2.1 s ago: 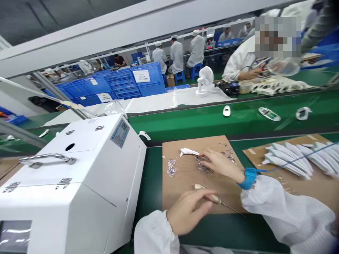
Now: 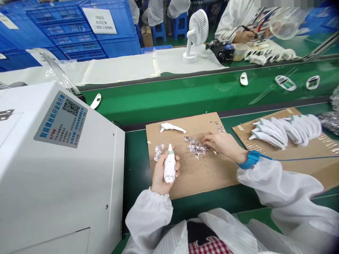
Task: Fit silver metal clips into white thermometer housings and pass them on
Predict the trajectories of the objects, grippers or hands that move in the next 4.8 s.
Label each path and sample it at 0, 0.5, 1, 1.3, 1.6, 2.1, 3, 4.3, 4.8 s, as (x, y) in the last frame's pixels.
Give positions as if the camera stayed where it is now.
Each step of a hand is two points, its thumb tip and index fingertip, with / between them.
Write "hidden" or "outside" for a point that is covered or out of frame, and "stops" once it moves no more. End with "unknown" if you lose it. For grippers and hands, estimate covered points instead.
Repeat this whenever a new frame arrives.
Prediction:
white thermometer housing with green collar: (169, 165) (172, 166) (172, 168) (172, 168) (173, 168) (176, 168) (184, 166) (165, 174) (164, 175)
left hand: (169, 153)/(174, 149) (172, 154)/(176, 149) (171, 154)/(176, 150) (171, 155)/(176, 152) (172, 155)/(176, 152) (174, 155)/(178, 152) (176, 149)/(177, 146) (160, 159)/(164, 157) (160, 159)/(163, 159)
right hand: (205, 141)/(203, 143) (204, 134)/(203, 136) (202, 135)/(200, 137) (201, 136)/(196, 136) (204, 134)/(201, 136) (205, 138)/(204, 139) (191, 165)/(183, 165) (169, 142)/(169, 142) (169, 142)/(170, 144)

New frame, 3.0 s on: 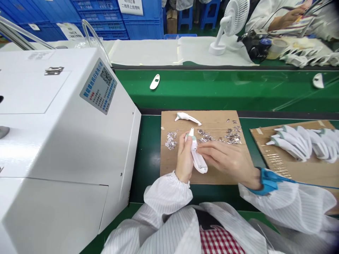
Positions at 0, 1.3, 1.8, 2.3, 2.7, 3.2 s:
yellow-handled screwdriver: hidden hidden hidden (195, 142) (203, 138) (202, 146)
white thermometer housing with green collar: (197, 153) (175, 158) (174, 158) (183, 150) (185, 151) (195, 156)
left hand: (191, 136)/(192, 134) (172, 143)/(175, 143) (172, 143)/(175, 144) (178, 135)/(178, 135) (179, 137)/(182, 136) (191, 144)/(192, 146)
right hand: (204, 153)/(196, 153) (182, 130)/(181, 131) (182, 131)/(182, 132) (182, 144)/(176, 140) (185, 139)/(185, 135) (221, 109)/(219, 136)

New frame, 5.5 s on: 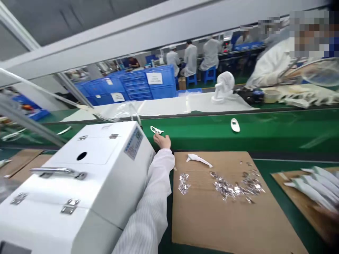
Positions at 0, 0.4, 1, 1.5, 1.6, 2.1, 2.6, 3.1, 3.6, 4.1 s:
yellow-handled screwdriver: hidden hidden hidden hidden hidden (250, 190) (240, 194) (240, 203) hidden hidden
white thermometer housing with green collar: (157, 131) (156, 127) (181, 137) (197, 198) (200, 196) (213, 193) (213, 194) (215, 197) (212, 199) (179, 201)
left hand: (165, 136)/(156, 132) (167, 131)/(170, 130) (182, 128)/(183, 128) (200, 182)/(202, 179) (205, 183)/(203, 179) (221, 176)/(217, 172) (212, 172)/(213, 168) (213, 175)/(212, 168) (207, 177)/(212, 178) (173, 183)/(180, 182)

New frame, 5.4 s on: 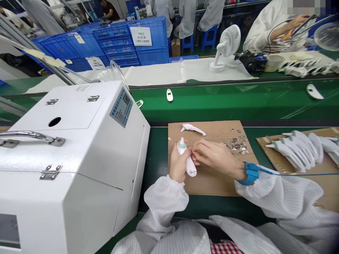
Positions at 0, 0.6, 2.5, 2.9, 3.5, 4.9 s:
yellow-handled screwdriver: hidden (213, 150) (211, 154) (211, 156) hidden (251, 160)
white thermometer housing with green collar: (187, 158) (189, 160) (203, 167) (210, 159) (222, 145) outside
white thermometer housing with green collar: (139, 104) (139, 104) (139, 104) (139, 104) (139, 104) (240, 145)
left hand: (195, 146)/(188, 142) (196, 146)/(189, 143) (196, 151)/(202, 158) unknown
right hand: (195, 151)/(196, 154) (198, 150)/(198, 152) (226, 128)/(225, 151) (224, 130)/(223, 153) (228, 149)/(229, 154) (237, 159)/(234, 150)

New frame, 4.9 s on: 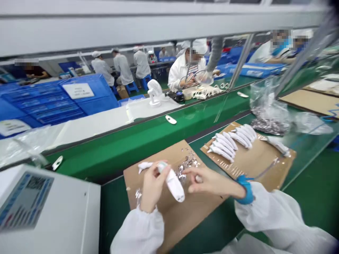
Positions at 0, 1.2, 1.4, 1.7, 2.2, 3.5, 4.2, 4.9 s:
yellow-handled screwdriver: (199, 179) hidden hidden (176, 178) (178, 184) hidden hidden (171, 184)
white thermometer housing with green collar: (172, 182) (161, 198) (162, 198) (159, 193) (163, 196) (164, 201) (131, 230) (149, 206)
left hand: (169, 166)/(166, 164) (167, 183)/(160, 179) (168, 183)/(160, 177) (165, 184)/(154, 178) (153, 180)/(159, 178) (152, 185)/(156, 177) (118, 219)/(126, 212) (144, 190)/(150, 188)
right hand: (189, 185)/(186, 175) (170, 181)/(170, 182) (167, 190)/(169, 189) (162, 187)/(166, 186) (164, 195)/(164, 193) (169, 200)/(164, 198) (149, 192)/(149, 196) (153, 190)/(155, 191)

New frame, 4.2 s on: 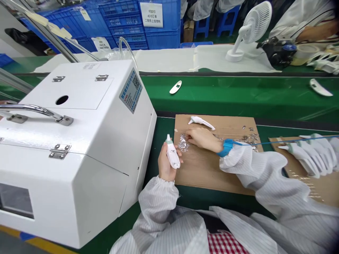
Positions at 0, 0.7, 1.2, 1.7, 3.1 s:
yellow-handled screwdriver: hidden (229, 144) hidden hidden (215, 150)
white thermometer housing with green collar: (172, 153) (194, 148) (199, 151) (201, 152) (205, 159)
left hand: (166, 141)/(171, 141) (195, 134)/(198, 136) (194, 132)/(199, 135) (194, 133)/(199, 131) (203, 146)/(203, 151)
right hand: (189, 139)/(187, 142) (208, 138)/(205, 140) (204, 147)/(196, 150) (207, 149)/(199, 151) (234, 129)/(227, 153)

